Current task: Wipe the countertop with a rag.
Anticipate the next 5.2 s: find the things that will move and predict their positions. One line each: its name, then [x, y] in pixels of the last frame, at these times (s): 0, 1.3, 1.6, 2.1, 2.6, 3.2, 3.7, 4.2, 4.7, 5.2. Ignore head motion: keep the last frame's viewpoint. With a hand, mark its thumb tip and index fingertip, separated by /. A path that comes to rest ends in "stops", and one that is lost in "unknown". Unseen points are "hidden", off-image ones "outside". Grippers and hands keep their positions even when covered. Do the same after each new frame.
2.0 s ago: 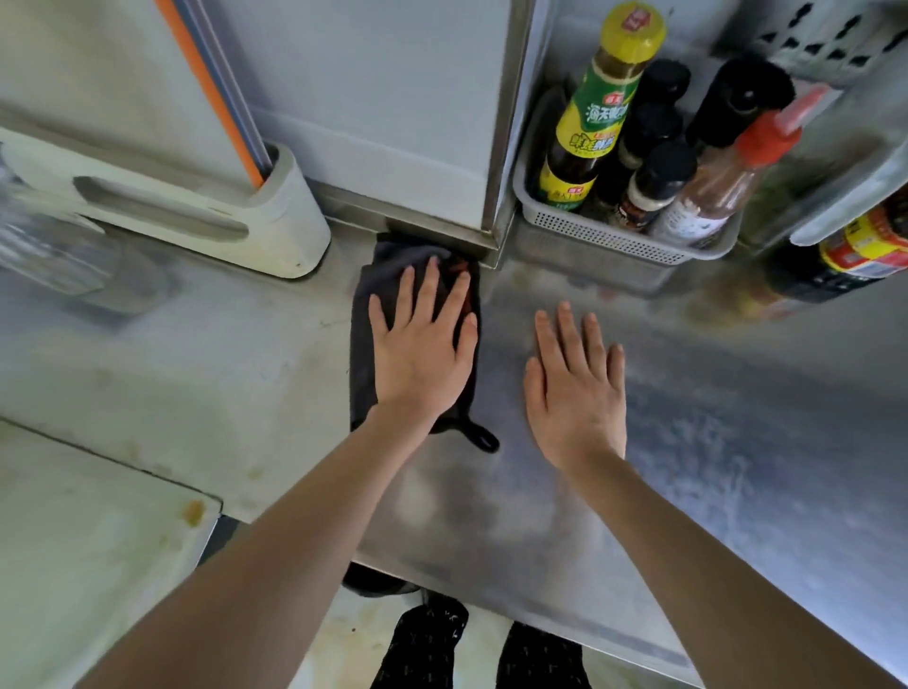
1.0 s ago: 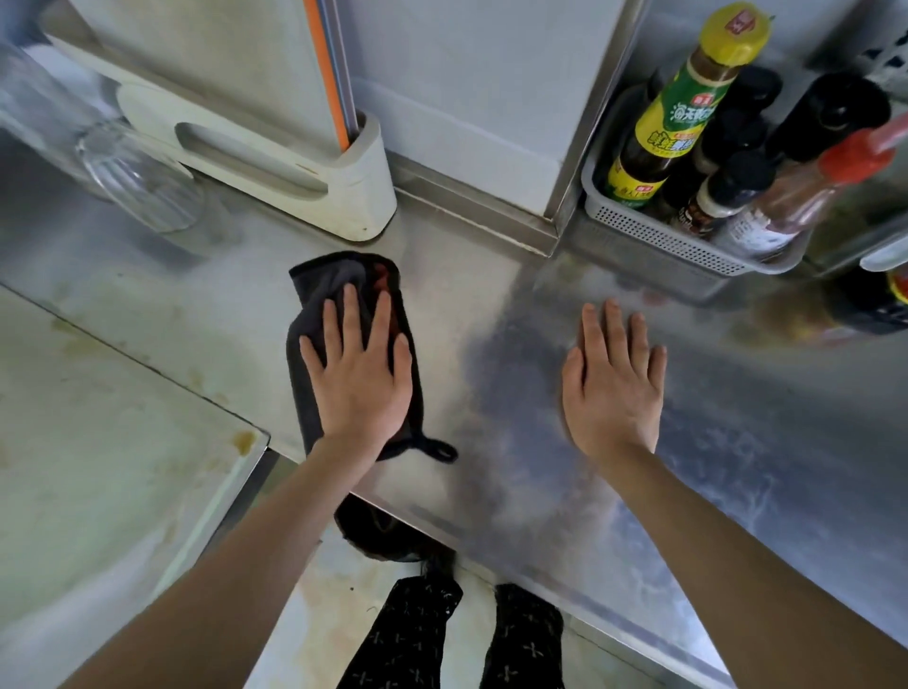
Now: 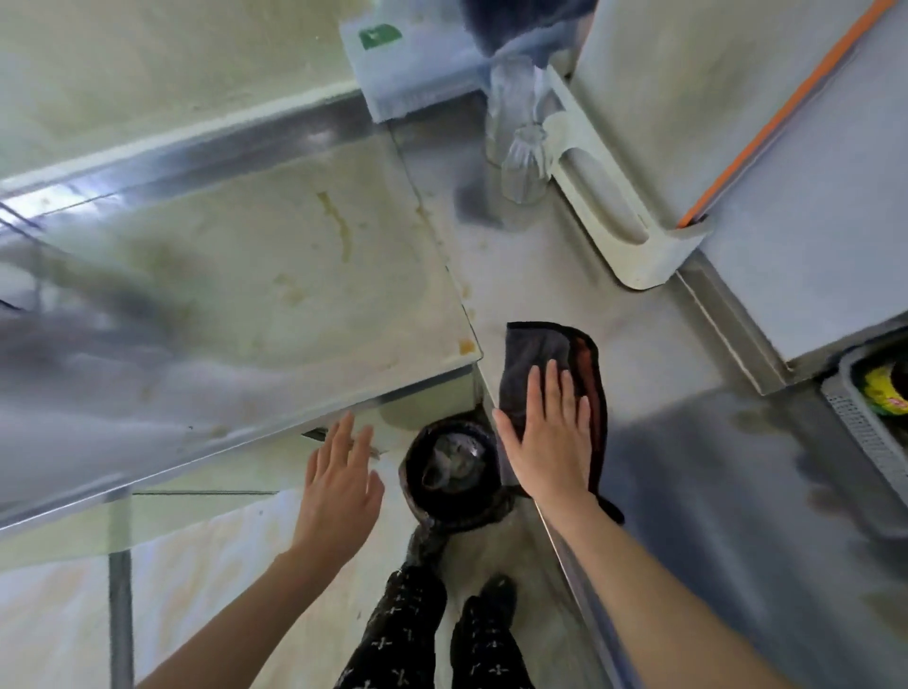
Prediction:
dark gray rag: [553, 405] [468, 300] [451, 295] [420, 290] [413, 210] [412, 220] [492, 272] [534, 297] [588, 332] [402, 311]
left hand: [372, 468]/[365, 421] [361, 358]/[373, 333] [361, 362]/[374, 333] [361, 359]/[373, 331] [361, 357]/[374, 334] [361, 358]/[374, 333] [362, 359]/[373, 331] [361, 357]/[371, 329] [360, 355]/[371, 331] [311, 361]/[313, 346]
right hand: [500, 410]/[539, 374] [438, 310]/[446, 296] [418, 325]/[418, 300] [411, 318]/[391, 298] [391, 235]/[387, 200] [389, 243]/[387, 213] [459, 287]/[474, 261] [504, 318]/[521, 292] [570, 351]/[585, 328] [382, 304]/[396, 287]

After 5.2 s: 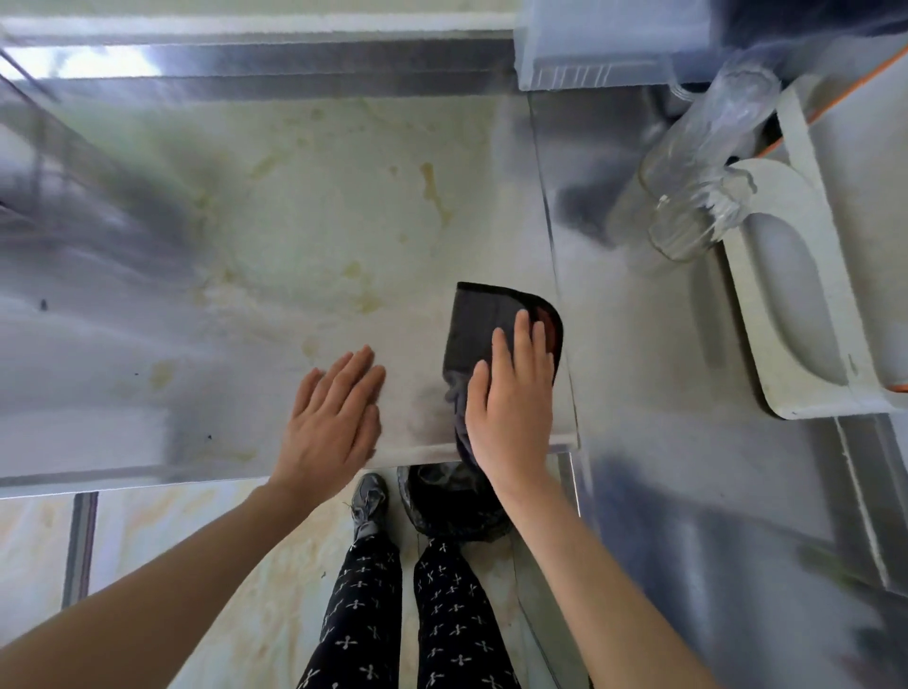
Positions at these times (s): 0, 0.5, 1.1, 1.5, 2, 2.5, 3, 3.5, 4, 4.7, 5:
dark gray rag: [501, 369] [484, 362] [459, 314] [433, 348] [408, 271] [421, 187] [418, 200] [404, 58] [387, 215] [411, 199] [426, 142]
left hand: [375, 400]/[375, 370] [346, 394]/[345, 355] [340, 394]/[344, 357] [448, 354]/[443, 318] [451, 272]/[442, 237] [462, 192]/[469, 156] [412, 122]/[390, 104] outside [347, 225]/[340, 221] [440, 204]/[440, 174] [456, 151]/[459, 116]
right hand: [483, 360]/[497, 330] [431, 377]/[461, 332] [413, 334]/[437, 287] [533, 269]/[540, 245] [502, 274]/[514, 236] [504, 277]/[517, 243] [447, 140]/[477, 145] [433, 12]/[451, 28] [402, 263]/[422, 273] [479, 198]/[493, 179] [488, 187]/[512, 167]

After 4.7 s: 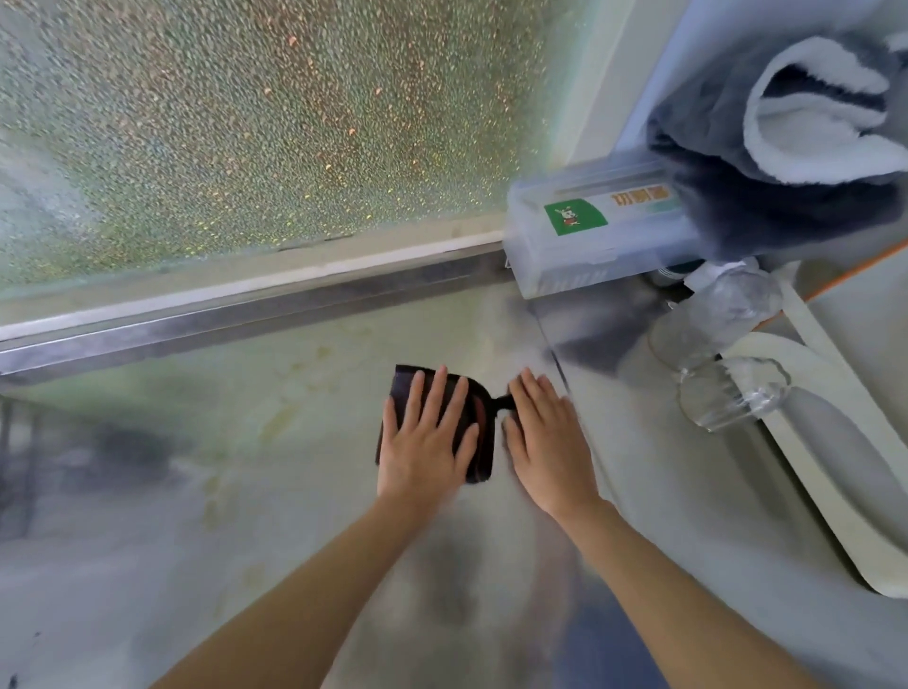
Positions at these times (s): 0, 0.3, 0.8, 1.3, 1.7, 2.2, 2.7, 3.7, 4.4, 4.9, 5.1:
dark gray rag: [437, 423] [438, 356] [441, 360] [401, 457] [364, 438] [373, 375] [357, 419] [261, 521] [305, 491] [380, 369] [496, 416]
left hand: [471, 427]/[459, 386] [472, 363]/[464, 324] [473, 367]/[467, 331] [440, 471]/[436, 421] [402, 442]/[386, 394] [404, 374]/[385, 340] [388, 427]/[378, 387] [302, 532]/[277, 484] [345, 511]/[333, 460] [422, 368]/[387, 331] [530, 438]/[506, 400]
right hand: [510, 415]/[513, 381] [512, 393]/[526, 362] [509, 394]/[525, 359] [507, 393]/[524, 359] [506, 392]/[525, 360] [453, 384]/[466, 349] [453, 383]/[465, 350] [407, 442]/[406, 407] [400, 447]/[402, 410] [604, 412]/[622, 395] [619, 434]/[636, 418]

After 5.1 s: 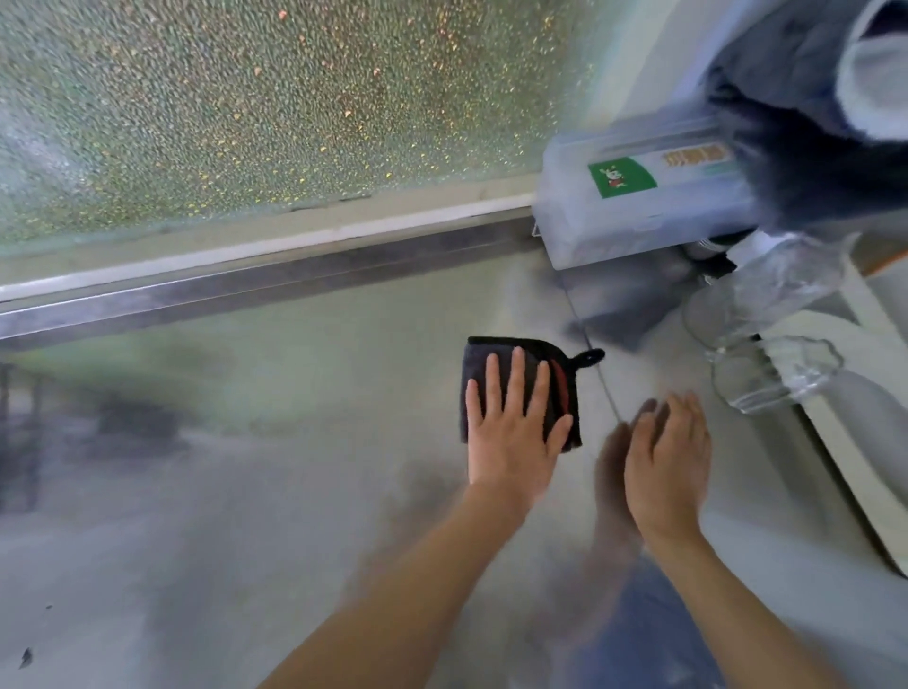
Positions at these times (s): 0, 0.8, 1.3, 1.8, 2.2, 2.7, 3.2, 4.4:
dark gray rag: [521, 393] [544, 562] [605, 486] [453, 681] [535, 617] outside [269, 635] [333, 409]
left hand: [558, 417]/[530, 376] [595, 578]/[543, 540] outside outside outside outside outside [127, 667]/outside
right hand: [651, 414]/[668, 398] [714, 577]/[695, 543] [543, 480]/[561, 418] outside/[376, 637] [473, 600]/[532, 543] outside/[287, 667] [205, 647]/[234, 569] [288, 429]/[291, 377]

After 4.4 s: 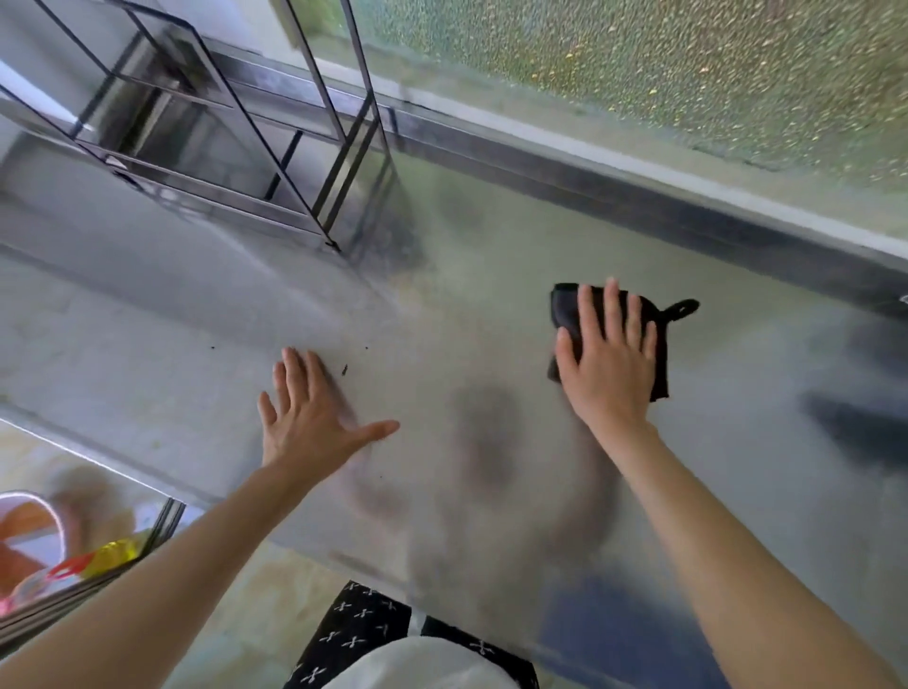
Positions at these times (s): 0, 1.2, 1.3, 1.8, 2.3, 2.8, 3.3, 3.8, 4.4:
dark gray rag: [609, 341] [463, 313] [508, 260] [431, 275] [375, 336] [369, 323] [417, 344] [433, 461] [402, 544]
left hand: [399, 420]/[302, 345] [396, 417]/[326, 361] [396, 417]/[327, 360] [395, 415]/[324, 358] [365, 436]/[283, 383] [323, 466]/[240, 413] [313, 465]/[232, 408] [204, 524]/[187, 426] [219, 512]/[187, 424]
right hand: [566, 334]/[586, 294] [424, 330]/[418, 288] [470, 264]/[477, 226] [397, 290]/[395, 261] [342, 368]/[332, 324] [328, 347]/[331, 301] [374, 350]/[395, 308] [402, 446]/[433, 404] [361, 523]/[417, 494]

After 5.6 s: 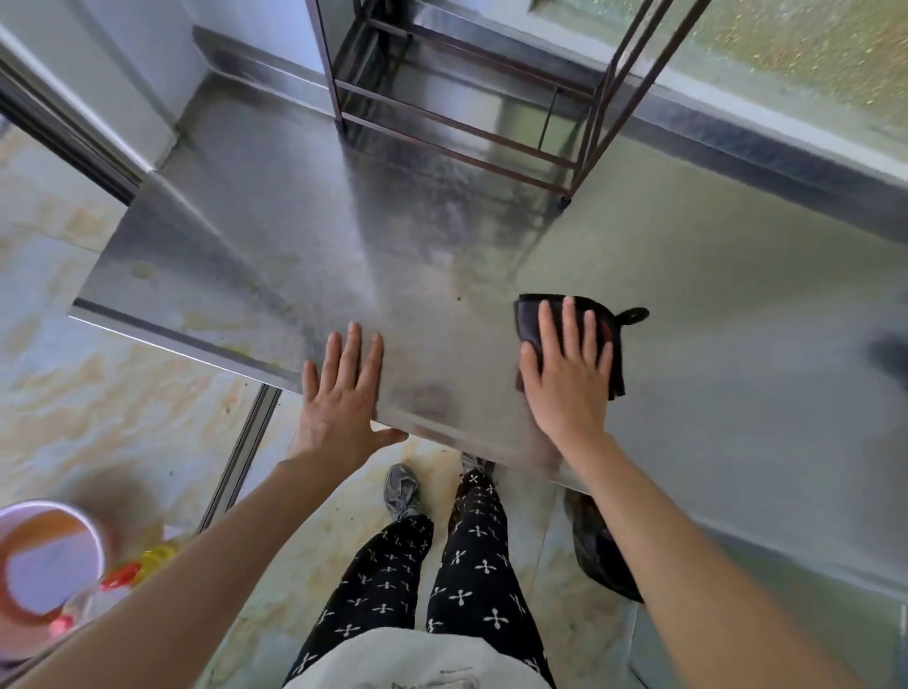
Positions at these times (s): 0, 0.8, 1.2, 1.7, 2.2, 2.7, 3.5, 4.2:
dark gray rag: [570, 347] [575, 268] [480, 260] [421, 229] [444, 306] [502, 374] [250, 339] [296, 288]
left hand: [412, 428]/[372, 328] [414, 457]/[373, 341] [419, 403]/[337, 318] [418, 401]/[337, 321] [417, 400]/[340, 322] [238, 356]/[184, 270] [148, 331]/[130, 259] [124, 330]/[96, 247]
right hand: [529, 348]/[547, 310] [535, 264]/[556, 233] [457, 286]/[445, 249] [397, 262]/[381, 228] [410, 333]/[404, 290] [462, 360]/[496, 337] [198, 347]/[231, 306] [249, 285]/[287, 253]

